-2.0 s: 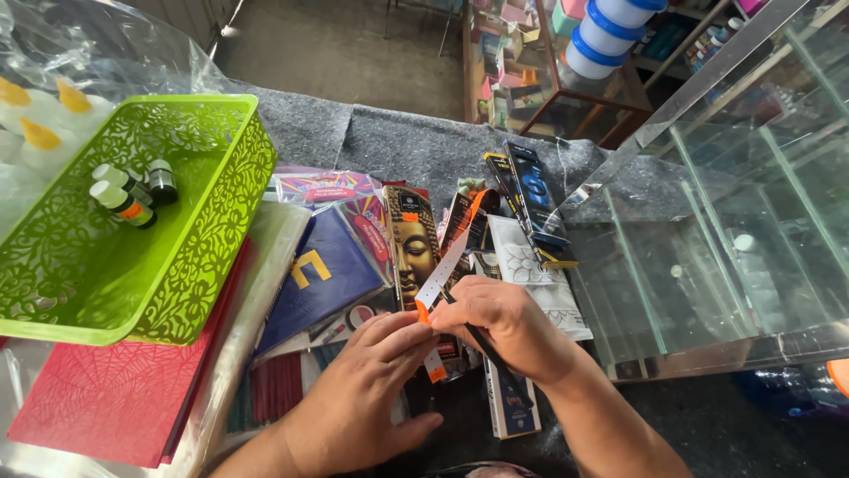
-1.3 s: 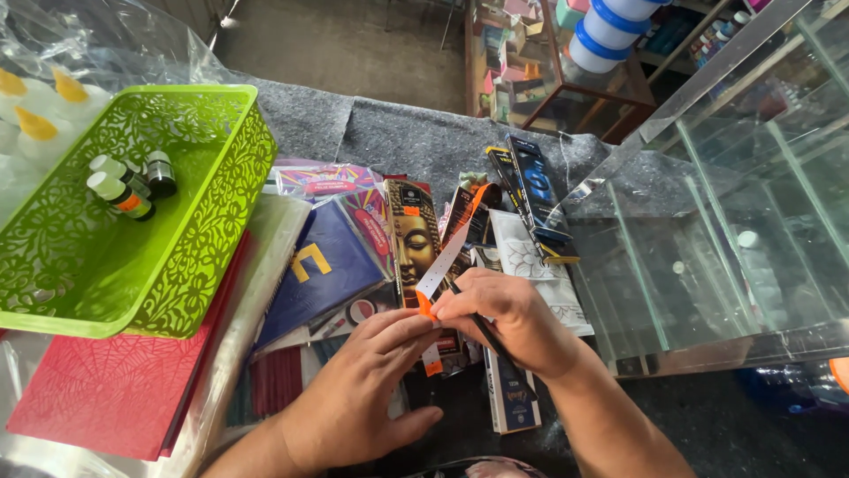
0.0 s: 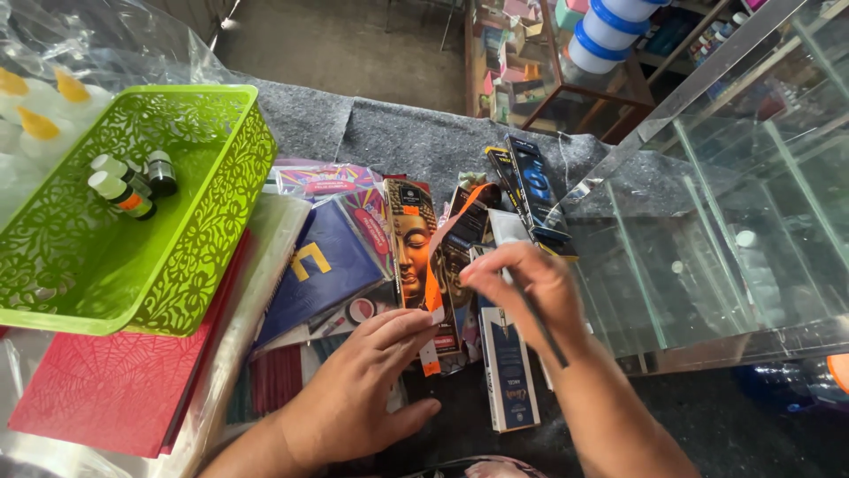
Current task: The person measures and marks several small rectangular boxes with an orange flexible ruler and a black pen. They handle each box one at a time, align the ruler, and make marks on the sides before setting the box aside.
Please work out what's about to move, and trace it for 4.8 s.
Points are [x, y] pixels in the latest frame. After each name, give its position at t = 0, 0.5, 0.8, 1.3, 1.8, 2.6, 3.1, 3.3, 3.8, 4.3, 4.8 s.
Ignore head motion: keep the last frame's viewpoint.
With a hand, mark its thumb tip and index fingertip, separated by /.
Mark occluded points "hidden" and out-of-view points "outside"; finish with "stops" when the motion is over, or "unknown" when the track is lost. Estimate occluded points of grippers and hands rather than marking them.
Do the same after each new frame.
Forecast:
black pen: [536, 316] [542, 243] [510, 246] [566, 237] [496, 364] [457, 305] [478, 267] [498, 273] [488, 290] [472, 285] [464, 314]
orange label strip: [434, 266] [407, 253] [407, 252] [408, 258] [440, 252] stops
black box with blue Buddha face: [536, 186] [531, 177] [527, 171] [513, 183] [352, 258] [375, 259] [386, 266] [396, 269] [435, 318] [424, 305] [427, 322]
left hand: [439, 407]/[435, 330] [429, 381]/[424, 317] [430, 379]/[425, 317] [428, 372]/[428, 325] [371, 315]/[387, 275] [402, 336]/[405, 302] [399, 341]/[406, 301] [388, 325]/[402, 274] [401, 352]/[400, 295] [375, 313]/[382, 284] [376, 309]/[382, 290]
right hand: [470, 280]/[476, 276] [517, 225]/[541, 211] [493, 228]/[506, 199] [534, 211]/[524, 207] [465, 377]/[429, 332] [416, 274]/[424, 273] [434, 220]/[442, 218] [452, 232]/[464, 229] [454, 267]/[455, 251] [455, 253]/[457, 233] [435, 284]/[434, 283]

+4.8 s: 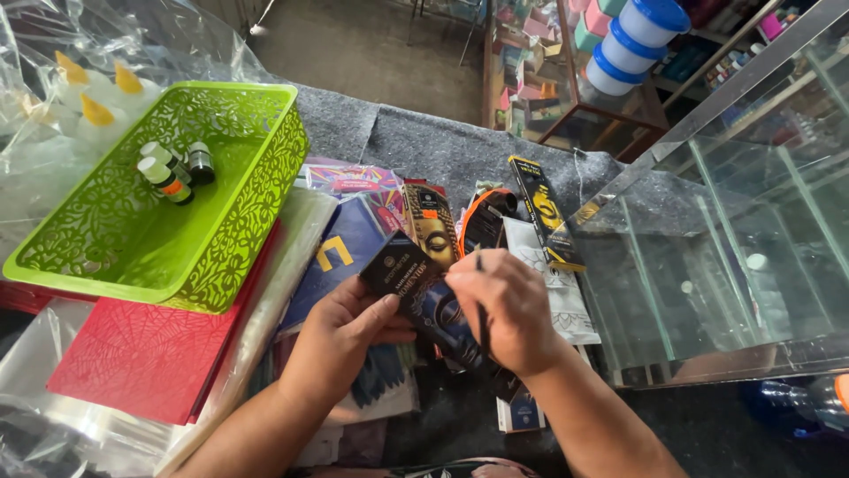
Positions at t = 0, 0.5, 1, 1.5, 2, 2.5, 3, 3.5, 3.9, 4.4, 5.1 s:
black pen: [482, 308] [442, 303] [459, 366] [539, 273] [536, 252] [455, 340] [513, 307] [524, 292] [531, 290] [489, 312] [514, 287]
orange label strip: [464, 228] [464, 228] [464, 228] [464, 228] [464, 228] [464, 228] [464, 228] [478, 276] [494, 275] [449, 282] [435, 272]
black box with blue Buddha face: [444, 316] [445, 341] [441, 339] [399, 328] [365, 332] [388, 354] stops
black box with yellow Buddha face: [547, 212] [547, 212] [547, 212] [547, 212] [557, 207] [440, 251] [435, 260] [427, 257] [429, 256] [423, 238] [423, 238]
left hand: [394, 302]/[400, 285] [396, 301]/[408, 279] [391, 297]/[405, 277] [344, 281]/[343, 250] [330, 281]/[339, 243] [416, 325]/[430, 289] [434, 352]/[443, 316] [439, 348]/[434, 337] [452, 354]/[439, 328] [452, 370]/[457, 310] [446, 390]/[457, 312]
right hand: [455, 279]/[455, 276] [435, 314]/[422, 313] [452, 338]/[431, 335] [531, 240]/[528, 229] [537, 249]/[560, 237] [426, 318]/[463, 282] [492, 304]/[494, 291] [469, 274]/[482, 262] [479, 268]/[495, 256] [440, 282]/[452, 280] [462, 293]/[460, 293]

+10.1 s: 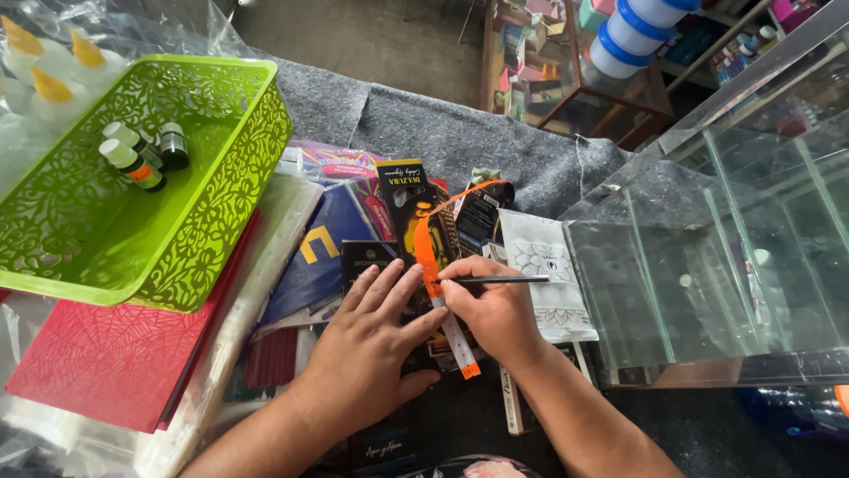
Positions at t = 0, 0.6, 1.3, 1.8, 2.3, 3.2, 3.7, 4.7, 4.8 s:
black pen: [494, 279] [496, 277] [512, 278] [515, 287] [494, 318] [524, 329] [528, 332] [517, 279] [515, 283]
orange label strip: [426, 260] [426, 261] [427, 262] [446, 261] [446, 261] [460, 266] [463, 269] [543, 306] [543, 306]
black box with yellow Buddha face: [414, 232] [414, 232] [414, 232] [414, 232] [414, 232] [414, 232] [414, 232] [476, 255] [466, 250]
left hand: [432, 383]/[449, 308] [431, 382]/[447, 312] [430, 382]/[446, 313] [438, 386]/[451, 314] [441, 395]/[451, 303] [440, 397]/[455, 312] [438, 395]/[459, 319] [457, 335]/[426, 278] [455, 318]/[423, 257]
right hand: [448, 282]/[443, 277] [452, 283]/[446, 279] [463, 270]/[452, 265] [450, 265]/[456, 256] [449, 298]/[452, 291] [466, 308]/[471, 291] [464, 300]/[469, 294] [481, 263]/[479, 242] [477, 267]/[477, 245]

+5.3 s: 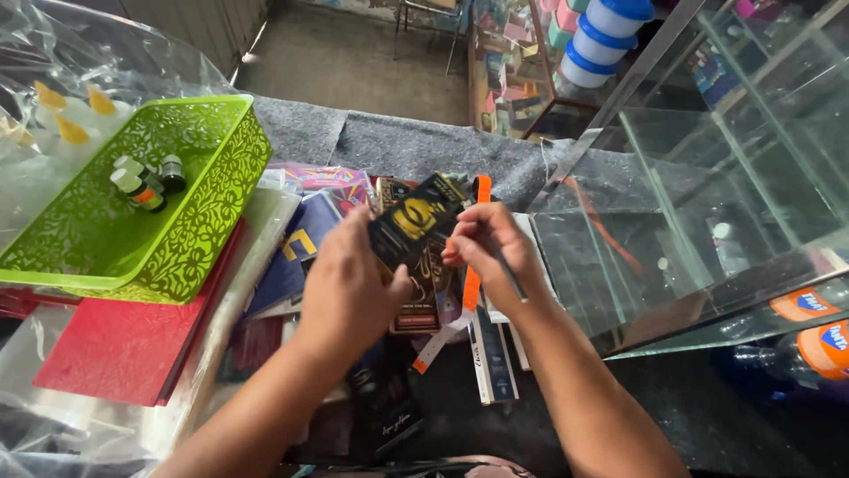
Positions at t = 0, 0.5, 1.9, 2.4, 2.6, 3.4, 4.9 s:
black pen: [505, 266] [504, 270] [384, 305] [417, 318] [451, 296] [390, 345] [365, 358]
black box with blue Buddha face: [378, 378] [378, 378] [378, 378] [378, 378] [378, 378] hidden [323, 204]
black box with yellow Buddha face: [417, 220] [370, 225] [369, 333] [386, 326] [390, 314] [365, 338] [315, 197]
gold Buddha box with red trim: [414, 279] [414, 279] [414, 279] [414, 279] [414, 279] [414, 279] [327, 271]
left hand: [402, 273]/[365, 207] [318, 256]/[273, 195] [297, 201]/[352, 212] [302, 198]/[353, 212] [283, 206]/[339, 207] [353, 295]/[298, 234] [343, 270]/[321, 246]
right hand: [454, 237]/[456, 221] [459, 232]/[466, 232] [384, 308]/[370, 314] [390, 289]/[394, 292] [408, 287]/[420, 256] [362, 335]/[383, 308] [364, 346]/[383, 267]

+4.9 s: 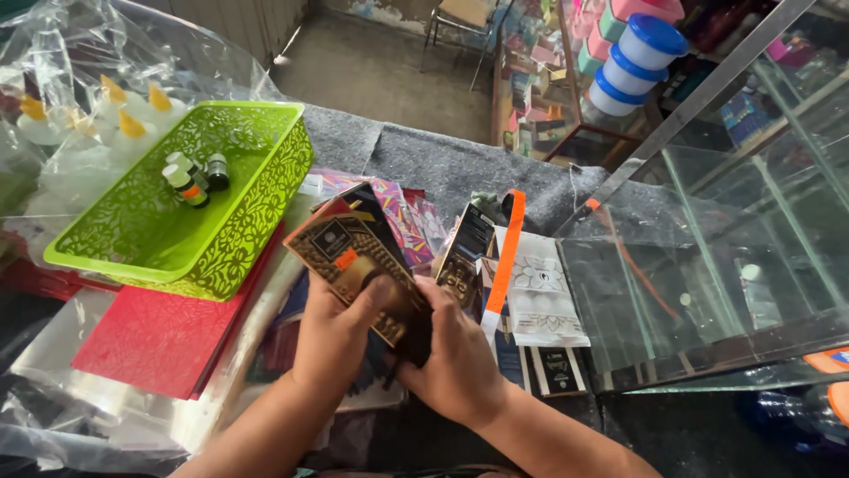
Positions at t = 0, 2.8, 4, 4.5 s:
black pen: [395, 369] [469, 332] [634, 300] [613, 276]
black box with blue Buddha face: [365, 212] [124, 247] [150, 242] [150, 242]
black box with yellow Buddha face: [358, 206] [130, 225] [157, 221] [157, 221]
gold Buddha box with red trim: [365, 279] [123, 263] [148, 258] [148, 258]
gold Buddha box with blue trim: [463, 259] [474, 254] [510, 269] [455, 215]
left hand: [381, 280]/[362, 254] [234, 354]/[181, 308] [446, 312]/[447, 238] [458, 300]/[445, 240]
right hand: [394, 357]/[421, 281] [466, 306]/[454, 266] [582, 244]/[575, 230] [578, 240]/[555, 213]

